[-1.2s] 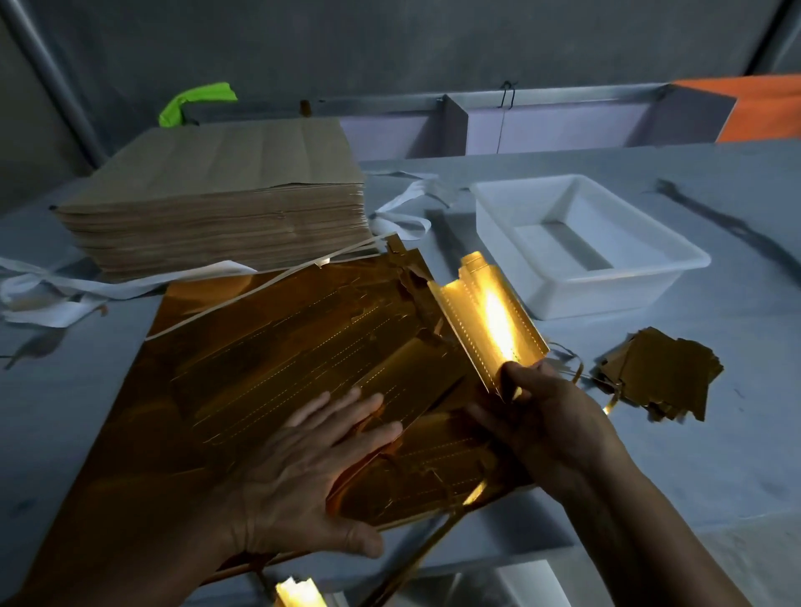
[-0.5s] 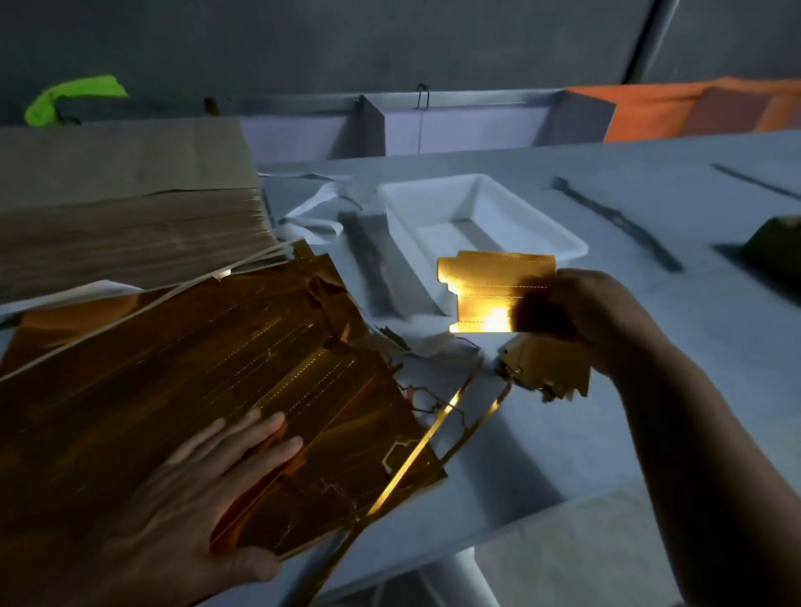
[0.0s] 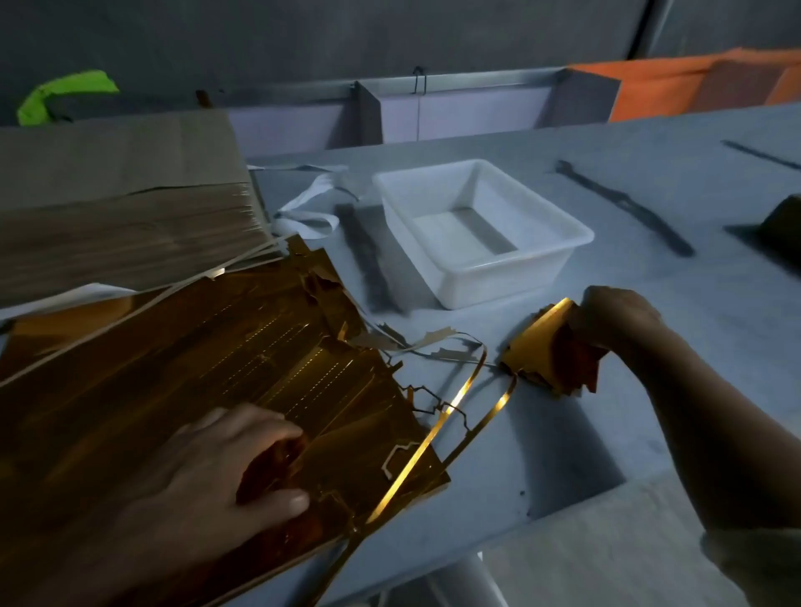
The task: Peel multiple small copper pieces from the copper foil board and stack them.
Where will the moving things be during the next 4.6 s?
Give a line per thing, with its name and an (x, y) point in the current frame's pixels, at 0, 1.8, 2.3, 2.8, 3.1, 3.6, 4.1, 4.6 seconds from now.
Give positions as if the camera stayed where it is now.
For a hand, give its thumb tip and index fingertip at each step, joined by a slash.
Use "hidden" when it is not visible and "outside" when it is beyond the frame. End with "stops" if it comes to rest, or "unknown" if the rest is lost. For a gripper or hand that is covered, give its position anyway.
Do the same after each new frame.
small copper foil piece: (323, 388) (306, 390) (315, 386) (328, 372) (342, 365) (380, 322) (383, 309) (364, 327)
large die-cut copper foil sheet: (200, 398) (164, 437) (172, 432) (180, 432) (183, 429) (180, 428) (181, 415) (181, 415)
left hand: (327, 485)/(329, 409) (192, 493)/(238, 349) (237, 479)/(250, 351) (277, 474)/(251, 360) (282, 488)/(249, 364) (278, 490)/(248, 366) (255, 440)/(257, 350) (309, 379)/(314, 384)
right hand: (578, 315)/(589, 315) (316, 382)/(315, 377) (325, 374)/(324, 365) (351, 363)/(344, 356) (366, 349)/(363, 341) (399, 303)/(390, 303) (412, 289)/(405, 285) (393, 302)/(382, 310)

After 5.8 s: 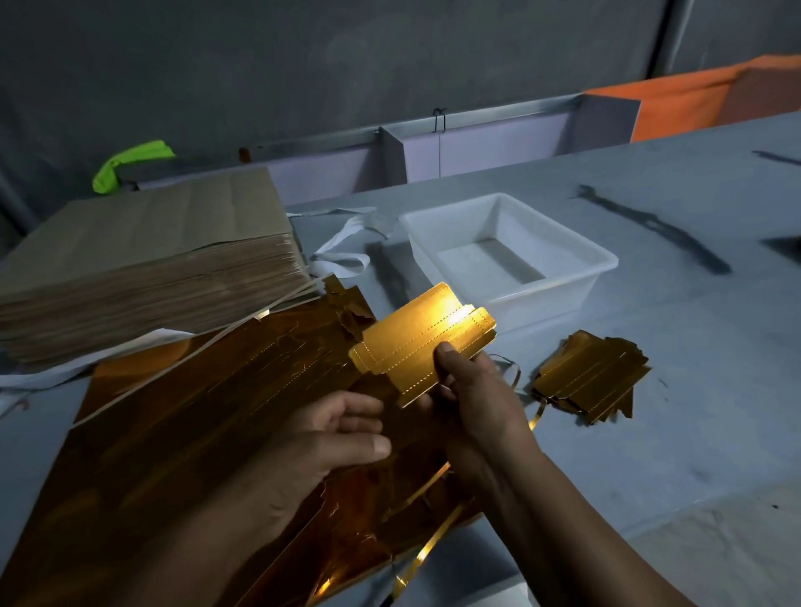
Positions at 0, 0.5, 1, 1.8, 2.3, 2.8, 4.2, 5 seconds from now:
small copper foil piece: (422, 343) (438, 339) (584, 335) (581, 367) stops
small copper foil piece: hidden hidden hidden hidden (327, 393) (311, 406) (326, 422) (333, 441)
large die-cut copper foil sheet: (238, 444) (238, 444) (238, 444) (255, 447) (248, 449) (248, 451) (250, 451) (259, 447)
left hand: (388, 452)/(391, 406) (418, 421)/(429, 421) (380, 417)/(387, 417) (320, 418)/(296, 378) (314, 394)/(312, 393) (308, 472)/(282, 378) (309, 468)/(281, 379) (356, 370)/(348, 376)
right hand: (436, 341)/(429, 338) (456, 338)/(449, 339) (597, 338)/(596, 341) (420, 351)/(417, 350) (310, 351)/(320, 393) (316, 388)/(332, 389) (354, 388)/(362, 402) (332, 416)/(342, 426)

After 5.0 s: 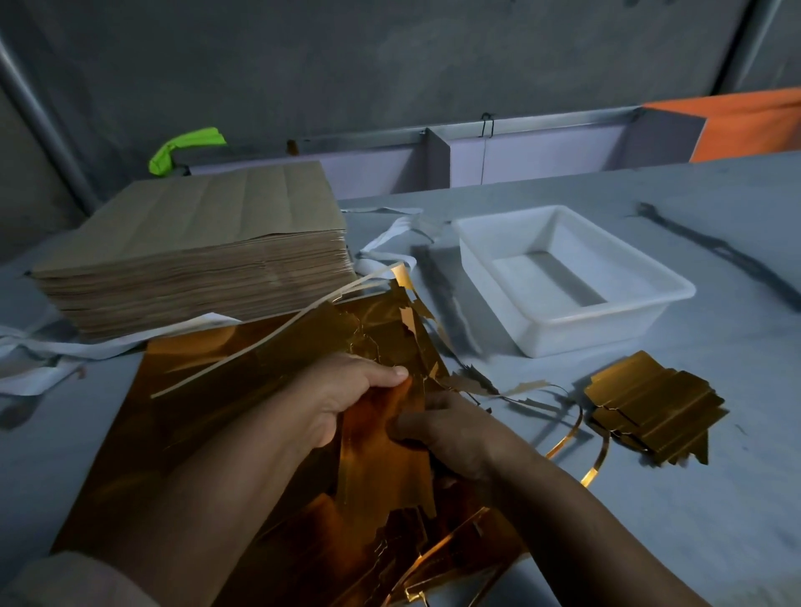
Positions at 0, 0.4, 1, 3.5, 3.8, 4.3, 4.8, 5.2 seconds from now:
small copper foil piece: (386, 451) (406, 442) (637, 376) (646, 386) stops
small copper foil piece: hidden hidden hidden (373, 374) (371, 382) (375, 391) (393, 417) (401, 459)
large die-cut copper foil sheet: (300, 444) (300, 444) (300, 444) (314, 451) (318, 448) (317, 443) (313, 446) (310, 445)
left hand: (410, 378)/(399, 383) (407, 363)/(395, 376) (350, 378)/(361, 376) (345, 437)/(306, 363) (331, 407)/(306, 359) (322, 373)/(348, 341) (325, 377)/(347, 345) (333, 357)/(343, 327)
right hand: (385, 424)/(395, 435) (410, 411)/(404, 419) (648, 354)/(650, 371) (376, 374)/(380, 382) (380, 375)/(378, 384) (377, 377)/(386, 370) (409, 408)/(404, 398) (420, 455)/(424, 376)

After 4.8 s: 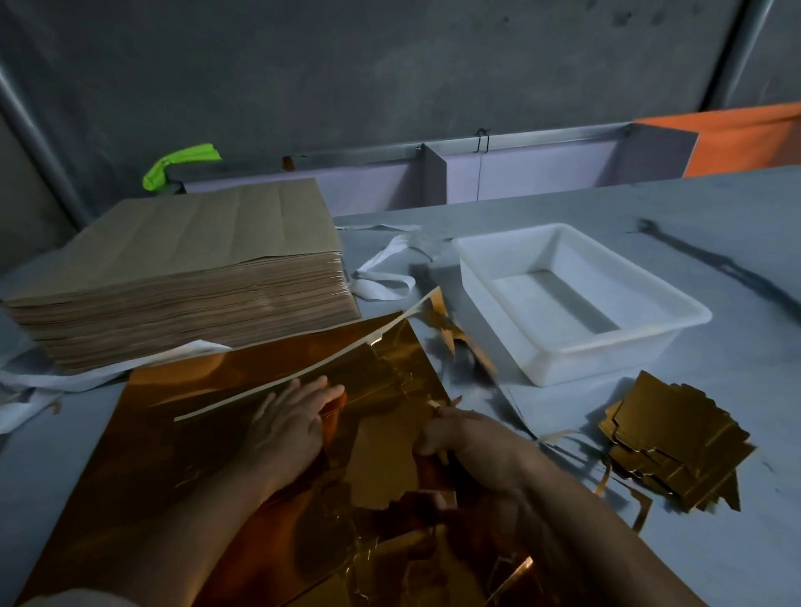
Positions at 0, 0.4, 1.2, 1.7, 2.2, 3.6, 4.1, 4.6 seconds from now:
small copper foil piece: (394, 461) (404, 511) (626, 403) (668, 420) stops
small copper foil piece: hidden hidden hidden hidden hidden (350, 380) (381, 451) (473, 448)
large die-cut copper foil sheet: (307, 488) (303, 489) (321, 479) (321, 479) (319, 473) (324, 472) (327, 475) (326, 481)
left hand: (320, 411)/(344, 375) (329, 390)/(339, 357) (395, 419)/(408, 413) (348, 402)/(338, 368) (353, 397)/(331, 358) (343, 427)/(294, 367) (344, 427)/(295, 370) (325, 382)/(289, 362)
right hand: (412, 453)/(406, 441) (426, 512)/(428, 415) (643, 403)/(689, 365) (681, 412)/(738, 380) (455, 388)/(451, 388) (365, 387)/(363, 392) (427, 437)/(406, 467) (473, 431)/(471, 450)

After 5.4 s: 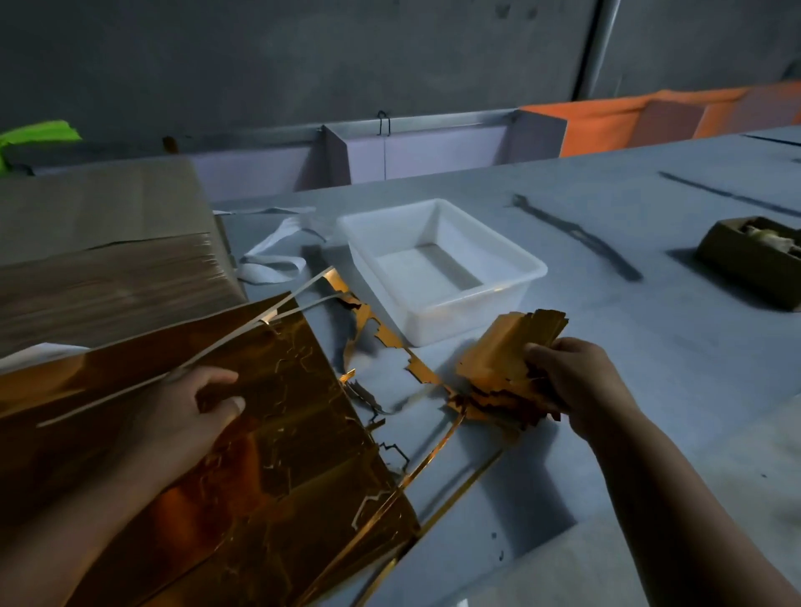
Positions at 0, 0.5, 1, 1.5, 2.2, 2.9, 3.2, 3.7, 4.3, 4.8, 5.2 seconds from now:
small copper foil piece: (511, 354) (503, 379) stops
large die-cut copper foil sheet: (219, 463) (219, 463) (221, 480) (219, 480) (221, 476) (215, 479) (213, 484) (202, 476) (194, 472) (186, 477) (185, 479)
left hand: (242, 399)/(241, 373) (182, 429)/(184, 399) (183, 497)/(186, 448) (198, 487)/(189, 438) (205, 466)/(197, 425) (202, 470)/(194, 428) (203, 470)/(194, 428) (200, 470)/(191, 434) (142, 444)/(165, 418) (99, 552)/(128, 483) (103, 550)/(130, 485)
right hand: (528, 351)/(525, 364) (466, 347)/(479, 369) (227, 563)/(244, 525) (224, 573)/(227, 492) outside/(184, 533) outside/(169, 518) outside/(166, 512) outside/(177, 510) (176, 589)/(184, 517) (189, 585)/(171, 515) (202, 580)/(183, 526)

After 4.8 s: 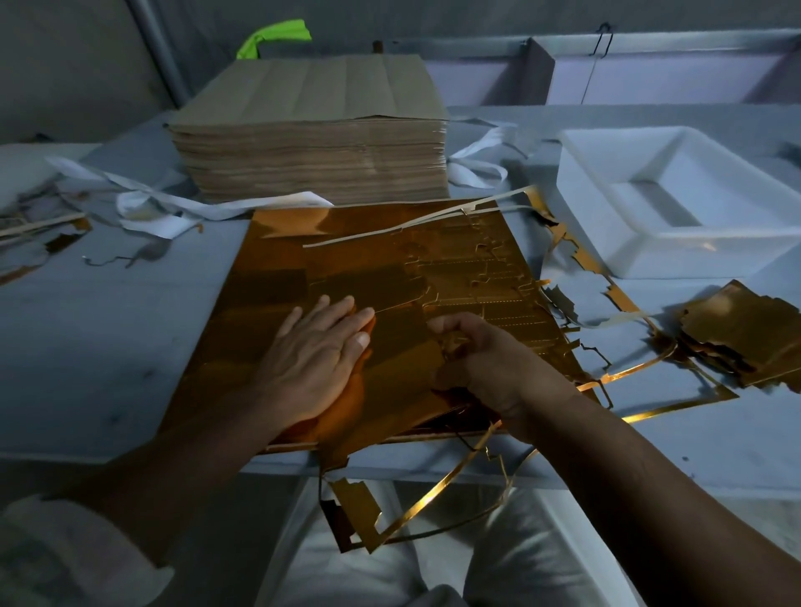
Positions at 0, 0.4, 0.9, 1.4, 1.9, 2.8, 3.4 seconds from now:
small copper foil piece: (394, 394) (403, 394) (469, 346) (434, 320) (437, 274) (756, 306) (727, 316)
large die-cut copper foil sheet: (407, 313) (408, 314) (412, 311) (421, 321) stops
left hand: (363, 334)/(370, 302) (363, 334)/(370, 305) (367, 296)/(370, 286) (402, 298)/(407, 286) (398, 265)/(396, 251) (441, 337)/(435, 284) (419, 360)/(415, 296)
right hand: (424, 376)/(419, 325) (434, 376)/(425, 336) (502, 337)/(488, 314) (514, 333)/(505, 336) (487, 309)/(518, 282) outside/(794, 330) (747, 267)/(751, 262)

